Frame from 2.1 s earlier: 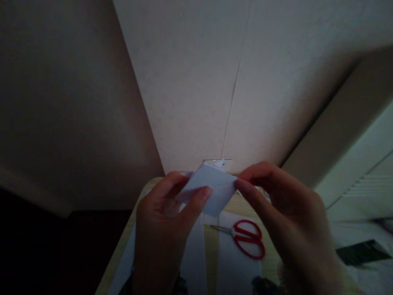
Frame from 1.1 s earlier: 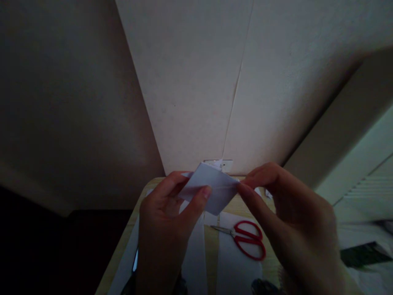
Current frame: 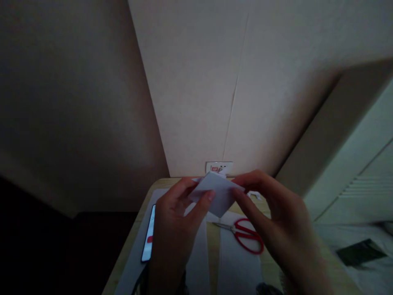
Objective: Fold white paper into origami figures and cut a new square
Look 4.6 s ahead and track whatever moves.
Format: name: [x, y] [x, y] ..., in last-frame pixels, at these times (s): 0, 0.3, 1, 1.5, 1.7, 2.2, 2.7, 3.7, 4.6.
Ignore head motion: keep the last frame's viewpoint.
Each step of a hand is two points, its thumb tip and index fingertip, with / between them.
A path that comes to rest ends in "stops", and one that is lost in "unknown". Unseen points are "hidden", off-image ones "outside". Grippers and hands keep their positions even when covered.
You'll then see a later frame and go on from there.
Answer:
folded white origami paper: [216, 193] [229, 245] hidden outside outside outside outside outside outside
left hand: [215, 189]/[211, 187] [225, 238]/[218, 233] unknown
right hand: [232, 189]/[231, 191] [259, 235]/[260, 245] unknown

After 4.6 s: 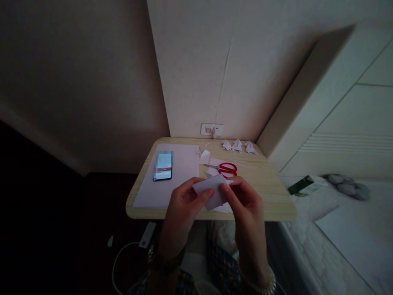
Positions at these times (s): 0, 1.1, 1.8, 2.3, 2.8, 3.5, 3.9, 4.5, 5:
folded white origami paper: [212, 190] [209, 186] [207, 186] [216, 195] [218, 183] [210, 186] [208, 186] [210, 189] [215, 193]
left hand: [216, 188]/[211, 186] [211, 184]/[204, 184] [206, 186]/[204, 184] [199, 193]/[213, 197] [189, 179]/[194, 169] [206, 188]/[206, 189] [209, 187]/[205, 190] [210, 191]/[209, 193] [215, 195]/[215, 195]
right hand: [221, 184]/[222, 187] [221, 186]/[223, 190] [225, 184]/[226, 181] [228, 193]/[217, 203] [223, 190]/[225, 202] [215, 192]/[219, 202] [213, 193]/[214, 199] [218, 190]/[218, 195] [218, 189]/[221, 197]

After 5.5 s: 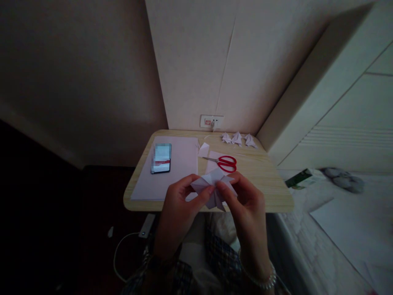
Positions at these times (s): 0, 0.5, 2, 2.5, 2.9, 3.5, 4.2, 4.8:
folded white origami paper: [214, 187] [215, 186] [208, 180] [210, 180] stops
left hand: [214, 186]/[211, 189] [216, 185]/[213, 188] [206, 177]/[201, 177] [203, 174]/[201, 178] [187, 169]/[194, 176] [197, 179]/[199, 183] [195, 179]/[196, 183] [194, 177]/[195, 182]
right hand: [217, 182]/[220, 191] [218, 182]/[221, 191] [224, 178]/[223, 189] [226, 177]/[225, 187] stops

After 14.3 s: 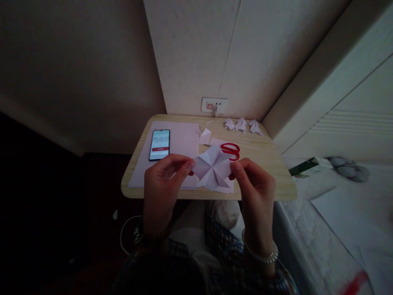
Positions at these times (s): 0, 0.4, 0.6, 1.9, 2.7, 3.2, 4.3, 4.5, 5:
folded white origami paper: [212, 167] [210, 165] [209, 165] [212, 165] [204, 173] [208, 183] [211, 188] stops
left hand: [193, 162]/[194, 166] [190, 161]/[190, 161] [190, 160]/[189, 161] [190, 162]/[192, 160] [189, 161]/[191, 157] [204, 170]/[209, 162] [211, 175]/[213, 165] [211, 176]/[214, 167] [212, 176]/[216, 168]
right hand: [232, 162]/[229, 178] [236, 164]/[232, 161] [237, 168]/[236, 162] [234, 170]/[227, 166] [221, 171]/[220, 178] [220, 171]/[218, 173] [214, 179]/[218, 183] stops

